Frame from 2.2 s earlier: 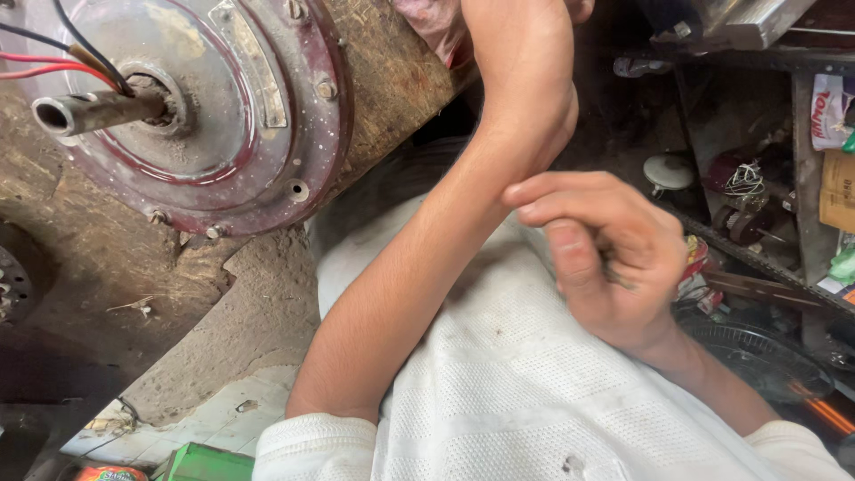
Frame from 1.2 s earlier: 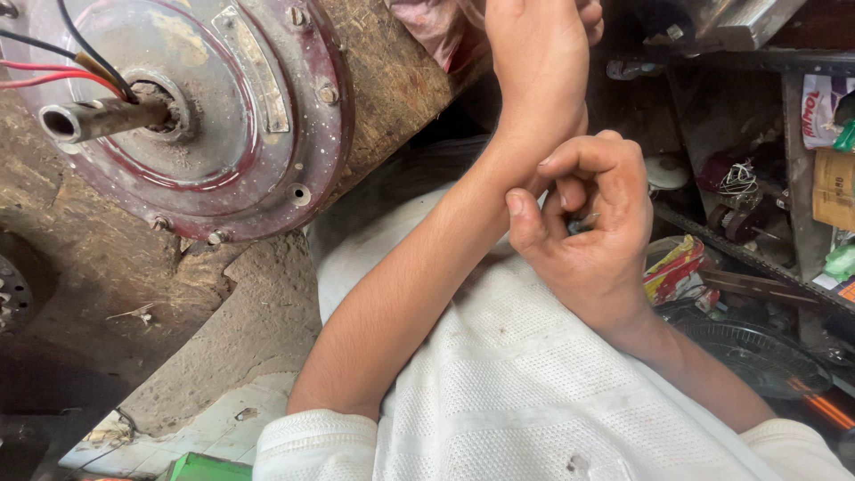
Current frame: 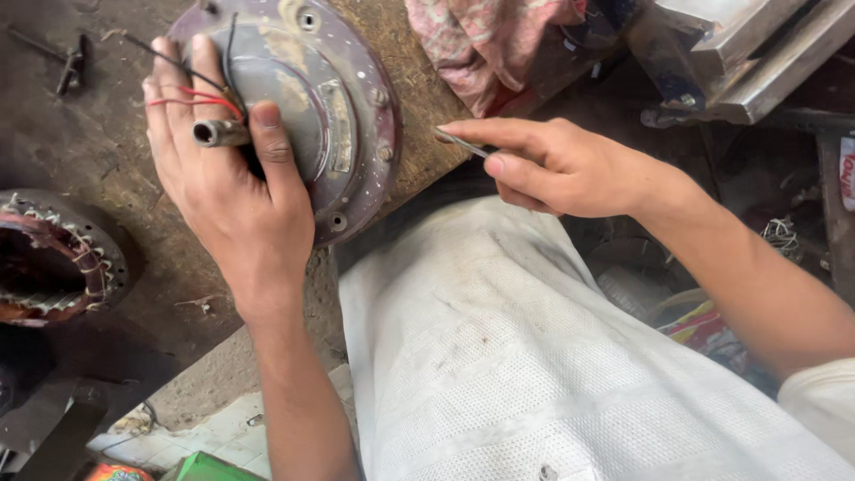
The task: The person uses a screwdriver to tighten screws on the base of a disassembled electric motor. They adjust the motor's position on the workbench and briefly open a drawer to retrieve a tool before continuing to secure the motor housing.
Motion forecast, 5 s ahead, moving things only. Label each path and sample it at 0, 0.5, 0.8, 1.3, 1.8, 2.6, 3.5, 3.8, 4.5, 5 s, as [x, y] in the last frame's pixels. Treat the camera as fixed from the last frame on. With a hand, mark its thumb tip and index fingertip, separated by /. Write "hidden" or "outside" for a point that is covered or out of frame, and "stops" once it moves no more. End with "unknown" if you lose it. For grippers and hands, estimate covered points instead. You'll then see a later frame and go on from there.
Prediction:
green-handled screwdriver: [497, 159] [475, 179] [473, 179] [473, 184] [472, 182] [483, 165] [498, 108] [500, 113] [470, 108] [452, 124]
left hand: [266, 115]/[202, 64] [275, 107]/[234, 51] [277, 106]/[241, 43] [276, 109]/[244, 39] [277, 108]/[247, 41] [280, 101]/[237, 33] [270, 102]/[214, 40] [272, 103]/[211, 43] [272, 102]/[208, 41] [269, 96]/[202, 33]
right hand: [487, 168]/[444, 132] [472, 191]/[424, 159] [471, 192]/[421, 169] [470, 190]/[421, 174] [465, 187]/[420, 173] [455, 170]/[449, 149] [434, 136]/[440, 113] [430, 129]/[432, 111] [412, 120]/[411, 105] [417, 121]/[411, 99]

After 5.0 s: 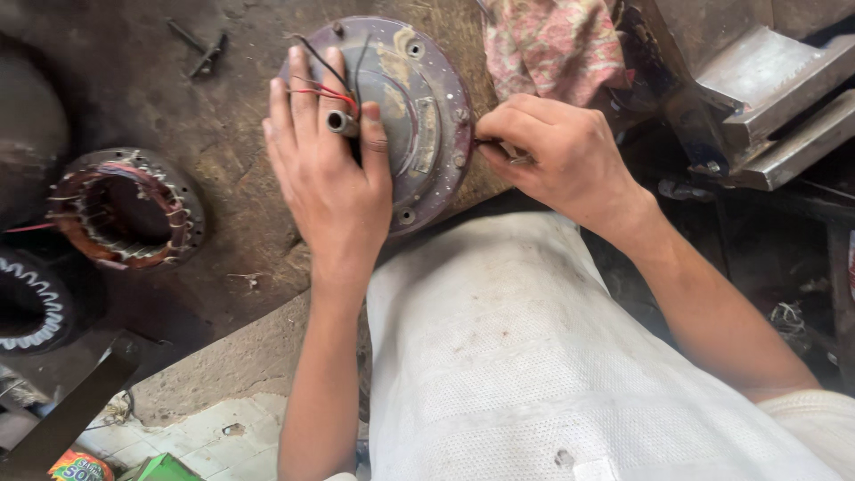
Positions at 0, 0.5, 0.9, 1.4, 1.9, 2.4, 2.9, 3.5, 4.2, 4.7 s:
green-handled screwdriver: [516, 155] [513, 153] [515, 143] [516, 133] [532, 114] [536, 126] [562, 121] [564, 114] [568, 115] [564, 124]
left hand: [370, 109]/[330, 52] [382, 104]/[330, 49] [381, 110]/[319, 52] [143, 186]/[169, 134] [101, 156]/[179, 166] [101, 104]/[176, 121] [119, 53]/[181, 73] [115, 59]/[175, 115] [168, 120]/[201, 161] [184, 86]/[229, 117]
right hand: [484, 149]/[486, 129] [488, 152]/[486, 132] [483, 141]/[490, 126] [481, 136]/[486, 114] [490, 118]/[496, 104] [489, 124]/[493, 103] [500, 127]/[507, 113] [506, 122]/[510, 113] [508, 128]/[512, 116] [506, 130]/[507, 111]

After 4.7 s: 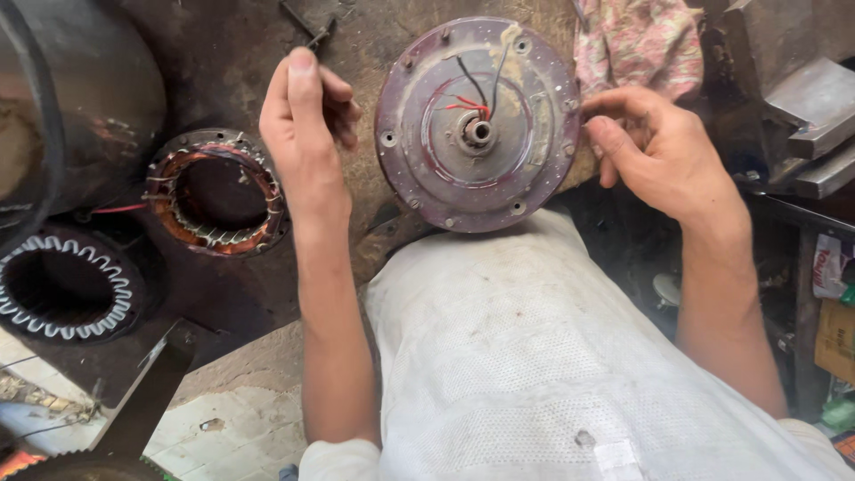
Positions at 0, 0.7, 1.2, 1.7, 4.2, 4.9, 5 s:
round maroon motor housing with shaft and wires: [478, 126] [478, 126] [478, 126] [478, 126] [478, 126] [498, 119] [503, 120]
green-handled screwdriver: [647, 131] [610, 67] [625, 201] [574, 212] [625, 171] [634, 139] [604, 176]
left hand: [303, 72]/[334, 105] [348, 169]/[369, 170] unknown
right hand: [589, 133]/[588, 115] [569, 82]/[568, 68] [561, 225]/[544, 110] [518, 198]/[510, 155] [564, 193]/[594, 152] [605, 142]/[600, 120] [580, 181]/[593, 136]

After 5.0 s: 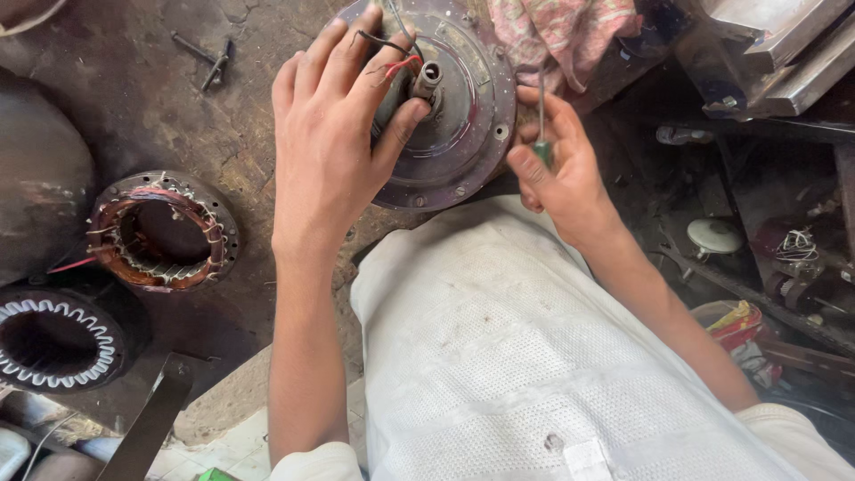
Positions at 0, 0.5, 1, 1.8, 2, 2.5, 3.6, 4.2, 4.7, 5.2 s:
round maroon motor housing with shaft and wires: [417, 103] [421, 102] [414, 114] [471, 95] [463, 86] [443, 88] [452, 75] [456, 69] [455, 63] [457, 62]
green-handled screwdriver: [541, 138] [558, 104] [575, 65] [564, 217] [568, 231] [568, 202] [578, 186] [571, 187] [560, 193] [560, 184]
left hand: [416, 107]/[395, 46] [295, 128]/[288, 91] [344, 168]/[310, 124] [505, 197]/[402, 92] [473, 195]/[375, 91] [460, 180]/[355, 113] [500, 176]/[375, 104] [505, 176]/[392, 96] [507, 164]/[389, 91] [501, 167]/[398, 89]
right hand: [513, 149]/[525, 97] [528, 105]/[523, 82] [546, 67]/[537, 53] [566, 228]/[548, 186] [569, 244]/[547, 210] [571, 213]/[535, 183] [574, 197]/[533, 161] [572, 194]/[532, 167] [573, 200]/[525, 172] [567, 190]/[518, 173]

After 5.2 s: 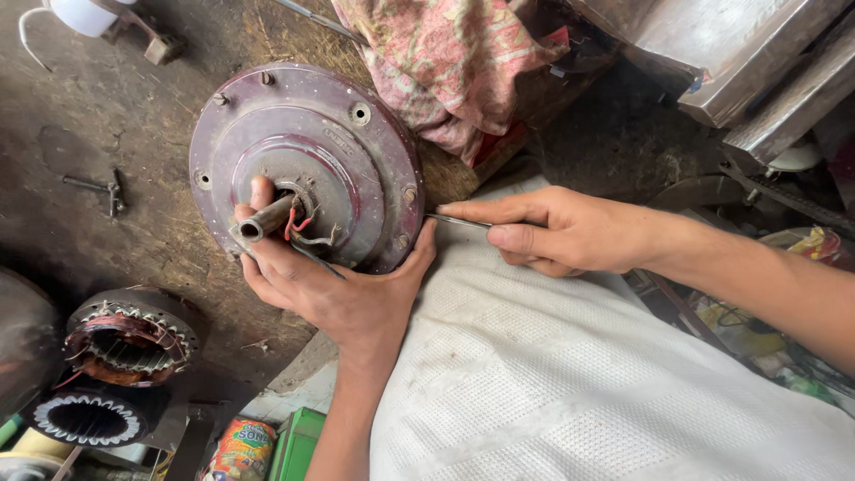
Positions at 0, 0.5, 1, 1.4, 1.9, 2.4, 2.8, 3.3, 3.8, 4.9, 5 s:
round maroon motor housing with shaft and wires: [307, 176] [295, 173] [288, 163] [276, 170] [278, 170] [278, 163] [266, 155] [268, 151] [279, 151] stops
green-handled screwdriver: [497, 227] [509, 225] [489, 214] [473, 232] [469, 242] [484, 228] [457, 192] [459, 185] [486, 159] [490, 151] [494, 142]
left hand: [425, 222]/[247, 227] [425, 216]/[242, 220] [414, 225]/[233, 212] [329, 189]/[179, 127] [280, 158]/[181, 95] [245, 153]/[207, 90] [222, 132]/[176, 70] [231, 136]/[170, 67] [252, 135]/[184, 82] stops
right hand: [499, 241]/[454, 215] [516, 238]/[451, 206] [484, 222]/[440, 205] [468, 240]/[424, 218] [458, 249]/[411, 213] [482, 243]/[412, 203] [434, 197]/[384, 171] [422, 190]/[398, 168] [440, 169]/[439, 151] [429, 166]/[422, 148] [431, 165]/[425, 149]

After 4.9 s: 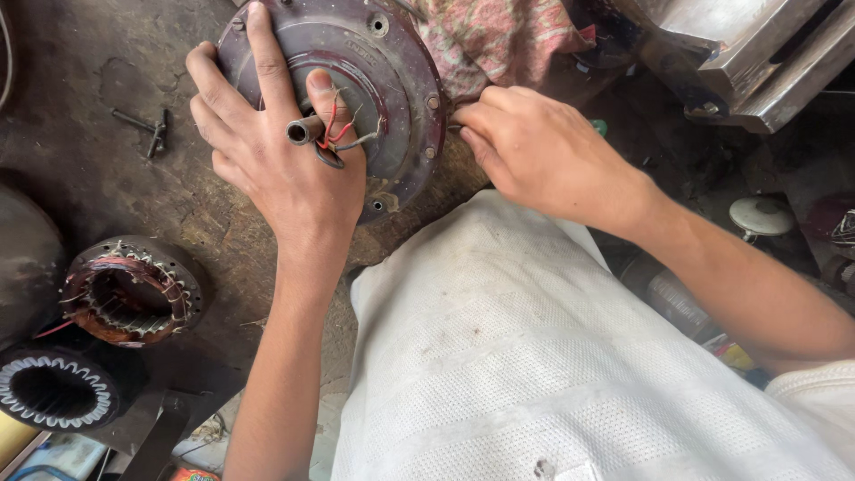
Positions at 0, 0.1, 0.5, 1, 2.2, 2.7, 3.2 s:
green-handled screwdriver: [524, 127] [529, 116] [527, 115] [525, 116] [517, 161] [510, 132] [494, 131]
left hand: [307, 88]/[255, 29] [308, 93]/[256, 30] [307, 95]/[253, 34] [324, 91]/[262, 36] [294, 69]/[259, 21] [296, 74]/[261, 19] [295, 77]/[258, 16]
right hand: [466, 137]/[461, 120] [468, 135]/[464, 120] [459, 129]/[457, 112] [466, 129]/[463, 116] [520, 182]/[481, 146] [517, 148]/[486, 116] [493, 136]/[463, 105]

